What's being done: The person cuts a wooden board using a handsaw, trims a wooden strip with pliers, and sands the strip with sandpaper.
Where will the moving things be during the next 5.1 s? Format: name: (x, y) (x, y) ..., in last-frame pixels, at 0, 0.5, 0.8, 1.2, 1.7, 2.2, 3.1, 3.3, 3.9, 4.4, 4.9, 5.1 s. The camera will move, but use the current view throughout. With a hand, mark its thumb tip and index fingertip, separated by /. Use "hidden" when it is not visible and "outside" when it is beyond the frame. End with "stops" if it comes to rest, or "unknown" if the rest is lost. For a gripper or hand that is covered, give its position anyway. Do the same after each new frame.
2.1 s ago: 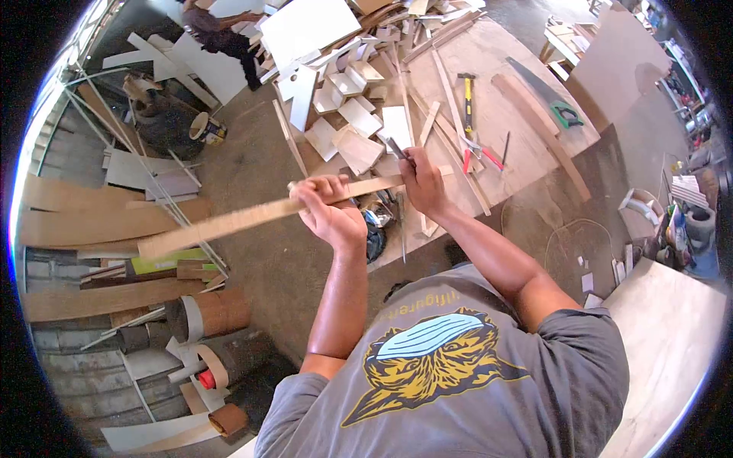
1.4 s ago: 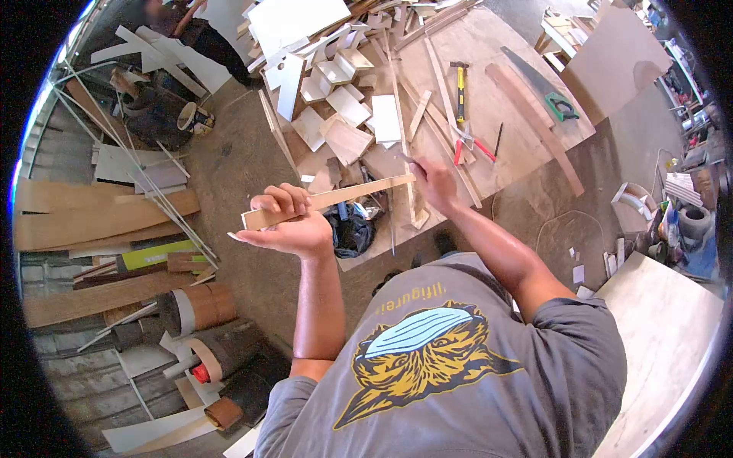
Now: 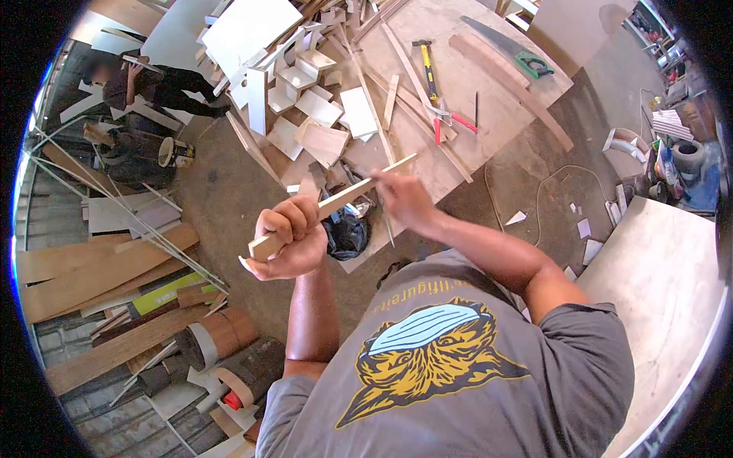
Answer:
long thin wooden strip: (339, 200) (347, 188) (355, 173) (358, 162) (361, 159) (360, 167) (359, 158) (369, 152) (376, 151) (358, 168) (340, 181) (339, 182)
small dark piece of sandpaper: (373, 175) (394, 165) (408, 156) (390, 162) (390, 161) (399, 158) (409, 155) (420, 155) (412, 161) (415, 157) (411, 160) (420, 153)
left hand: (238, 272)/(286, 239) (234, 269)/(279, 233) (231, 255)/(281, 221) (234, 235)/(277, 199) (243, 234)/(283, 195) (247, 246)/(288, 206) (227, 220)/(286, 199) (242, 217)/(294, 199) (280, 181)/(292, 196) (244, 187)/(264, 209) (222, 207)/(242, 221) (222, 208)/(242, 222)
right hand: (377, 190)/(368, 174) (394, 176)/(387, 167) (404, 171)/(400, 161) (394, 173)/(388, 159) (398, 174)/(389, 160) (402, 171)/(395, 158) (418, 163)/(406, 152) (426, 168)/(416, 158) (416, 174)/(409, 158) (420, 172)/(414, 158) (416, 173)/(416, 166) (423, 164)/(418, 157)

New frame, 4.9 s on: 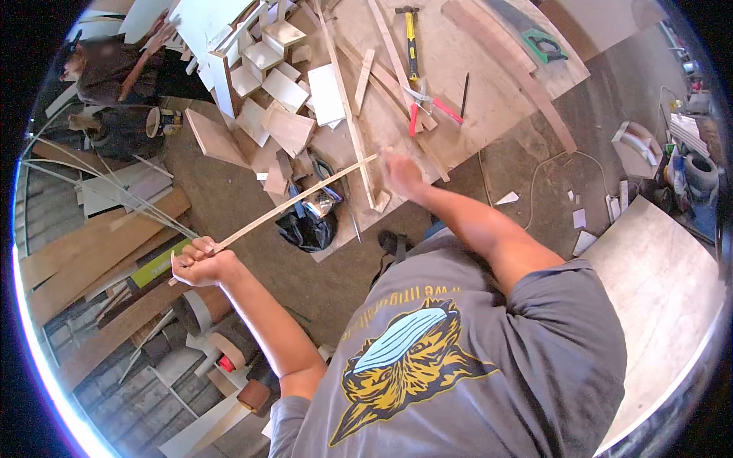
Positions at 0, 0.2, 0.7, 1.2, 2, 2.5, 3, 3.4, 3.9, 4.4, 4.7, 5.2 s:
long thin wooden strip: (282, 207) (282, 207) (281, 205) (283, 201) (235, 253) (236, 281) (244, 286) (252, 277) (246, 291) (255, 280) (257, 270) (257, 268)
small dark piece of sandpaper: (381, 152) (392, 146) (383, 146) (374, 151) (247, 211) (265, 232) (283, 235) (254, 254) (249, 262) (322, 209) (348, 183) (325, 197)
left hand: (171, 256)/(190, 265) (171, 256)/(191, 265) (161, 254)/(187, 259) (155, 258)/(189, 257) (182, 315)/(204, 270) (197, 329)/(223, 290) (200, 326)/(231, 294) (196, 319)/(229, 293) (210, 323)/(227, 295) (202, 315)/(229, 295) (191, 304)/(222, 291) (188, 320)/(221, 292)
right hand: (386, 168)/(387, 158) (394, 159)/(390, 149) (381, 166)/(378, 152) (377, 163)/(371, 150) (283, 240)/(258, 215) (287, 262)/(264, 237) (299, 259)/(279, 236) (282, 280)/(262, 259) (275, 290)/(252, 269) (323, 234)/(312, 209) (354, 207)/(355, 184) (335, 213)/(327, 195)

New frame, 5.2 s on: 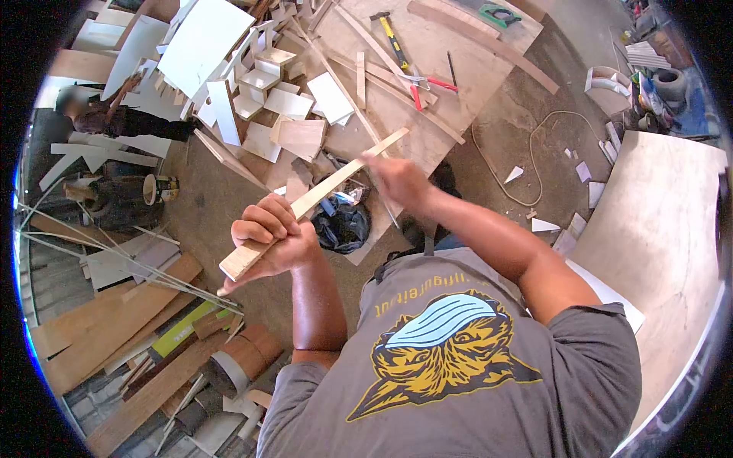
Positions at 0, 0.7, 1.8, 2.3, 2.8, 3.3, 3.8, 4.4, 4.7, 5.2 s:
long thin wooden strip: (321, 191) (316, 162) (303, 156) (298, 161) (287, 185) (284, 198) (281, 199) (283, 204) (304, 186) (309, 174)
small dark piece of sandpaper: (363, 157) (400, 133) (402, 121) (331, 144) (257, 193) (278, 184) (281, 184) (263, 203) (256, 213) (271, 193)
left hand: (226, 289)/(272, 238) (190, 257)/(230, 213) (177, 227)/(206, 192) (194, 241)/(210, 196) (199, 264)/(221, 223) (187, 257)/(215, 257) (189, 258)/(217, 259) (194, 270)/(230, 258) (214, 250)/(255, 237) (209, 248)/(243, 214)
right hand: (377, 171)/(365, 155) (405, 152)/(398, 136) (408, 133)/(402, 122) (342, 162)/(332, 141) (290, 215)/(267, 191) (305, 210)/(287, 187) (314, 217)/(302, 189) (290, 229)/(268, 202) (286, 243)/(268, 206) (299, 221)/(282, 188)

